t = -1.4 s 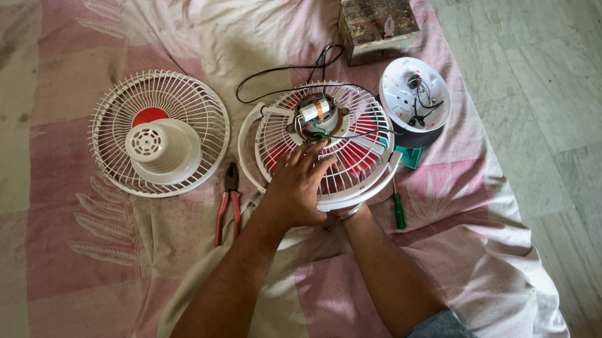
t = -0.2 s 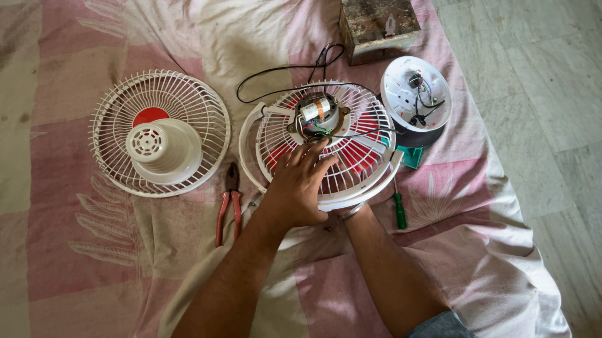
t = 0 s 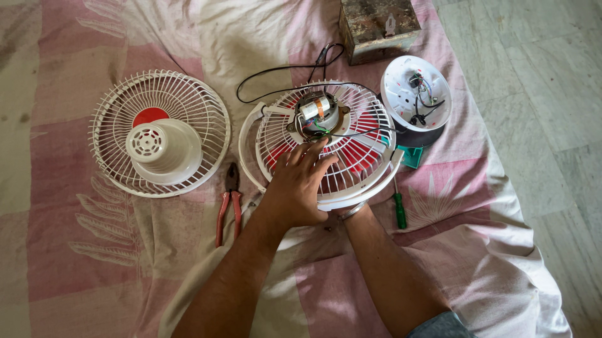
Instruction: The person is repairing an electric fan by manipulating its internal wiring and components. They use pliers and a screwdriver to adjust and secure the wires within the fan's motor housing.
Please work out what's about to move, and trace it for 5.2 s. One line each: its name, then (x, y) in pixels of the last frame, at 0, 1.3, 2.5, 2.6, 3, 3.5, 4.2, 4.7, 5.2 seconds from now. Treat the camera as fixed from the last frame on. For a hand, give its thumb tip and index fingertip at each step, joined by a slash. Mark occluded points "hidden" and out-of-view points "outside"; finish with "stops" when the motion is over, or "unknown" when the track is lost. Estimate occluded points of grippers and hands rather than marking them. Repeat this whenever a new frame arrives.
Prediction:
left hand: (325, 215)/(334, 158) (325, 212)/(329, 182) stops
right hand: (328, 172)/(318, 160) (333, 166)/(328, 147) (339, 165)/(336, 145) (336, 167)/(336, 145) (338, 161)/(330, 147) (344, 174)/(335, 145) (343, 163)/(336, 148) (344, 183)/(335, 147) (344, 159)/(332, 148)

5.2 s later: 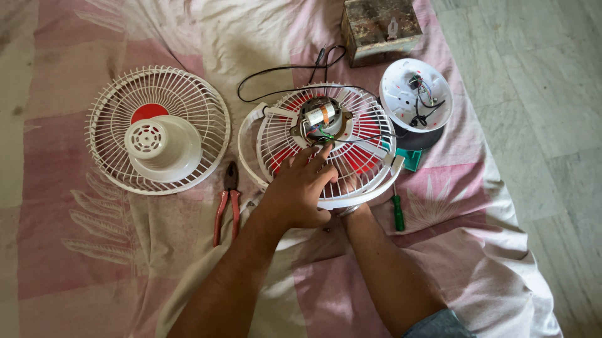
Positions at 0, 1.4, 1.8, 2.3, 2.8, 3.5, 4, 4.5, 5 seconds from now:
red-handled pliers: (229, 196) (229, 196) (229, 196) (230, 191) (287, 194) (363, 161) (378, 147) (364, 140) (361, 145)
left hand: (323, 212)/(328, 183) (306, 186)/(283, 146) (275, 183)/(242, 154) (246, 202)/(231, 198) (299, 194)/(290, 189) (364, 161)/(358, 175) (355, 155)/(353, 129) (347, 151)/(343, 132) (357, 151)/(352, 133)
right hand: (341, 160)/(329, 150) (346, 214)/(352, 181) (334, 235)/(342, 191) (336, 227)/(349, 186) (348, 216)/(374, 183) (397, 158)/(398, 146) (420, 138)/(423, 140) (389, 127)/(398, 129) (374, 138)/(388, 137)

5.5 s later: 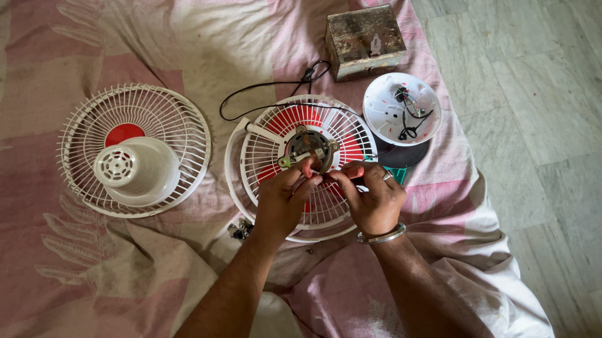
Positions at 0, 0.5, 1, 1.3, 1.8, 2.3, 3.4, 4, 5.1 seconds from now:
red-handled pliers: (326, 175) (330, 173) (331, 169) (324, 171) (318, 173) (330, 172) (334, 176) (335, 167) (370, 160)
left hand: (317, 180)/(316, 168) (317, 182)/(318, 165) (318, 191)/(321, 177) (334, 200)/(308, 142) (334, 196)/(313, 147) (316, 180)/(318, 166) (316, 177)/(327, 165) (322, 184)/(321, 172) (325, 204)/(316, 174)
right hand: (335, 174)/(349, 174) (347, 165)/(351, 163) (314, 203)/(356, 141) (323, 201)/(344, 140) (329, 200)/(329, 159) (347, 171)/(345, 149) (335, 169)/(353, 151) (323, 178)/(361, 131) (397, 145)/(406, 145)

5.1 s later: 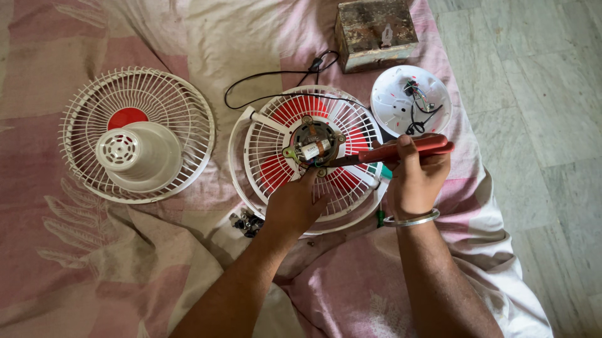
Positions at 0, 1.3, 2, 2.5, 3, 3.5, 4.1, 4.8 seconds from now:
left hand: (329, 198)/(320, 167) (328, 204)/(324, 166) (328, 203)/(322, 167) (327, 202)/(322, 166) (328, 201)/(325, 165) (320, 181)/(318, 175) (295, 188)/(285, 186) (297, 176)/(286, 171)
right hand: (404, 140)/(414, 141) (397, 141)/(412, 139) (394, 140)/(410, 139) (392, 139)/(409, 138) (390, 141)/(405, 141) (387, 139)/(401, 137) (393, 140)/(408, 139) (372, 142)/(390, 140)

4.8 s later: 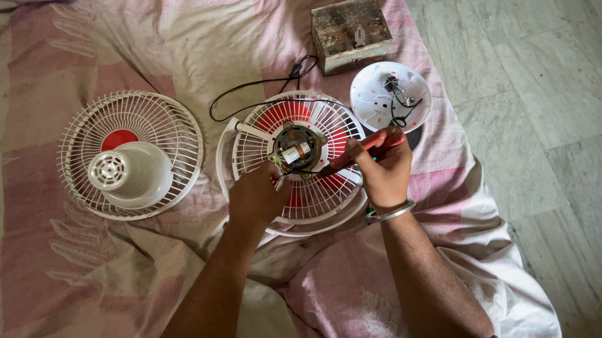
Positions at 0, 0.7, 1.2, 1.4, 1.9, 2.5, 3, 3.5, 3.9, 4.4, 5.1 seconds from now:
red-handled pliers: (352, 155) (353, 157) (364, 154) (367, 155) (369, 156) (367, 155) (329, 173) (321, 173) stops
left hand: (288, 181)/(278, 177) (312, 178)/(307, 184) (309, 179)/(307, 181) (304, 178)/(302, 182) (303, 178)/(300, 183) (314, 179)/(307, 183) (318, 185)/(316, 160) (309, 171)/(309, 142) (308, 173)/(311, 147) (316, 178)/(312, 157) (314, 177)/(311, 152)
right hand: (353, 142)/(371, 138) (345, 151)/(371, 149) (350, 150)/(377, 153) (351, 149)/(380, 154) (353, 149)/(379, 153) (351, 151)/(378, 153) (315, 184)/(344, 174) (336, 166)/(341, 165) (339, 168)/(338, 166) (350, 165)/(346, 161) (340, 170)/(341, 168)

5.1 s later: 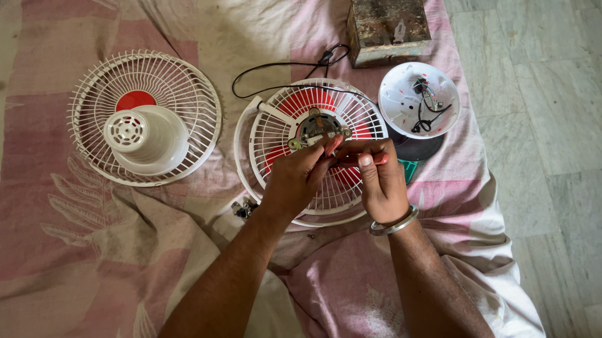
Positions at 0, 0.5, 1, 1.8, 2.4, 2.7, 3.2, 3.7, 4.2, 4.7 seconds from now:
red-handled pliers: (340, 159) (337, 159) (337, 159) (331, 162) (339, 166) (341, 157) (355, 153) (344, 158) stops
left hand: (331, 160)/(333, 134) (328, 156)/(330, 128) (329, 157)/(329, 130) (352, 174)/(330, 126) (352, 188)/(346, 144) (336, 179)/(337, 127) (354, 192)/(349, 128) (344, 180)/(341, 128) (354, 169)/(322, 117) (341, 155)/(338, 135)
right hand: (364, 154)/(362, 154) (364, 154)/(360, 152) (356, 159)/(351, 135) (345, 164)/(340, 133) (336, 199)/(350, 129) (339, 169)/(361, 137) (359, 147)/(375, 131) (340, 186)/(362, 122) (323, 161)/(367, 134) (321, 160)/(366, 139)

